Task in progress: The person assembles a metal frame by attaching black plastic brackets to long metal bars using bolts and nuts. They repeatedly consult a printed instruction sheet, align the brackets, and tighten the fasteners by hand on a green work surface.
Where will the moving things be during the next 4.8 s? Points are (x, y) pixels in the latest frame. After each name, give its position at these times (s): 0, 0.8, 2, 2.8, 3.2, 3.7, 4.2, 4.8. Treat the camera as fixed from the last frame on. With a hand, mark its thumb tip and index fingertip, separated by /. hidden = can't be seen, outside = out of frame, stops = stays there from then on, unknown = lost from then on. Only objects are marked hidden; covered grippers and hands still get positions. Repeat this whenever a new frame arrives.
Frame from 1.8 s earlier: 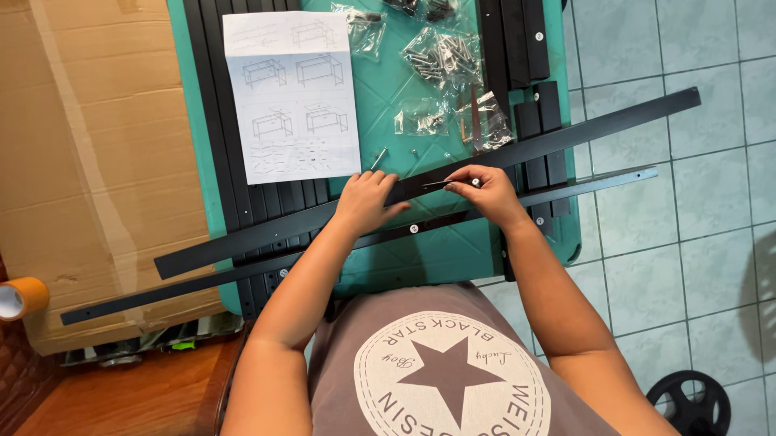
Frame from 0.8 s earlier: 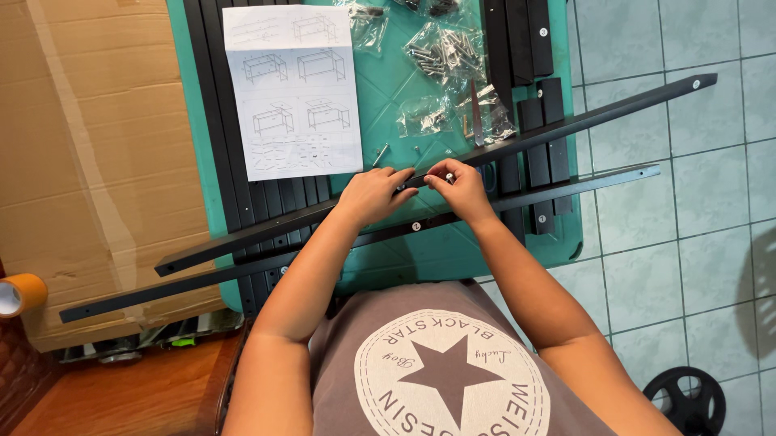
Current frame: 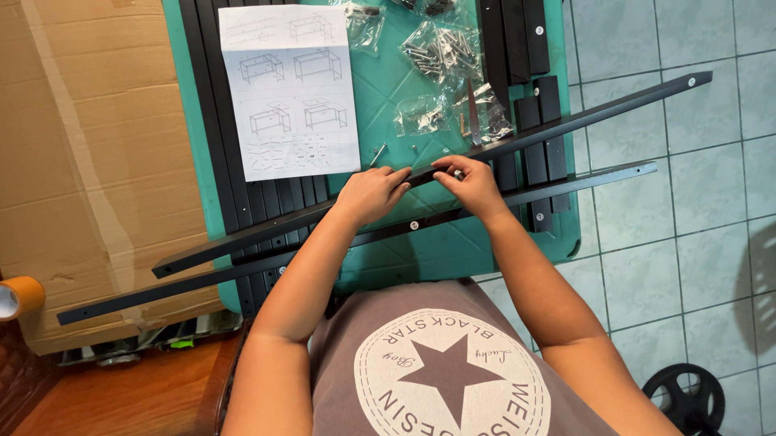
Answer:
wide long black metal bar: (432, 173) (433, 177) (455, 191) stops
printed instruction sheet: (290, 93) (290, 93) (321, 99) (372, 157) (362, 162) (377, 159) (389, 152) (387, 151)
small black bracket with white sticker: (445, 176) (426, 190) (436, 158) (503, 157) (494, 156) (504, 150) (514, 148) (515, 147)
left hand: (407, 186)/(407, 171) (404, 196)/(410, 170) (273, 50)/(256, 50) (274, 134)/(269, 121) (264, 144)/(259, 133) (280, 144)/(274, 131) (292, 145)/(288, 129) (290, 141)/(286, 126)
right hand: (436, 177)/(434, 165) (427, 191)/(425, 185) (439, 141)/(436, 137) (479, 130)/(480, 135) (466, 128)/(469, 127) (473, 125)/(479, 126) (485, 120)/(493, 125) (490, 119)/(494, 116)

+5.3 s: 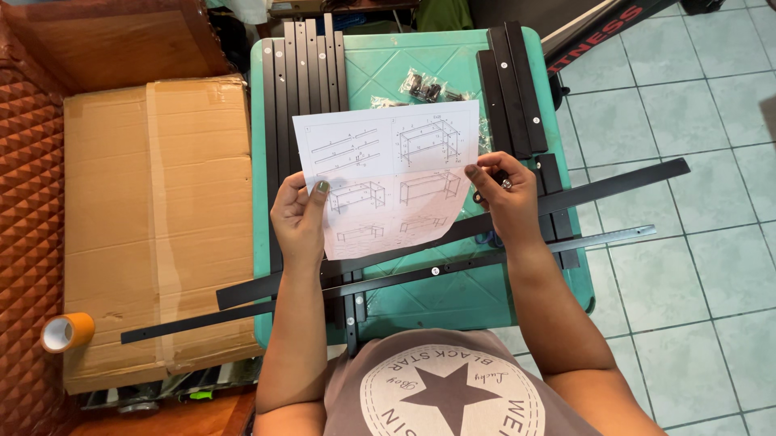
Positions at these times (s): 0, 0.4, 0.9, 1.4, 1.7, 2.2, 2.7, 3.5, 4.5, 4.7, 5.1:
printed instruction sheet: (388, 179) (387, 180) (390, 177) (393, 180) (392, 181) (392, 180) (392, 189) (398, 193) (396, 182) stops

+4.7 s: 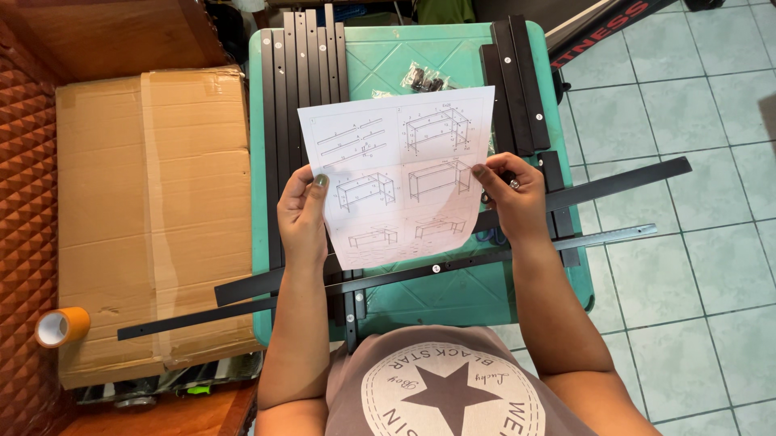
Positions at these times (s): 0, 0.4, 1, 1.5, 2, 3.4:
left hand: (321, 178)/(327, 168) (323, 181)/(327, 167) (337, 193)/(333, 172) (336, 193)/(333, 172) (335, 192)/(333, 173) (331, 189)/(328, 168)

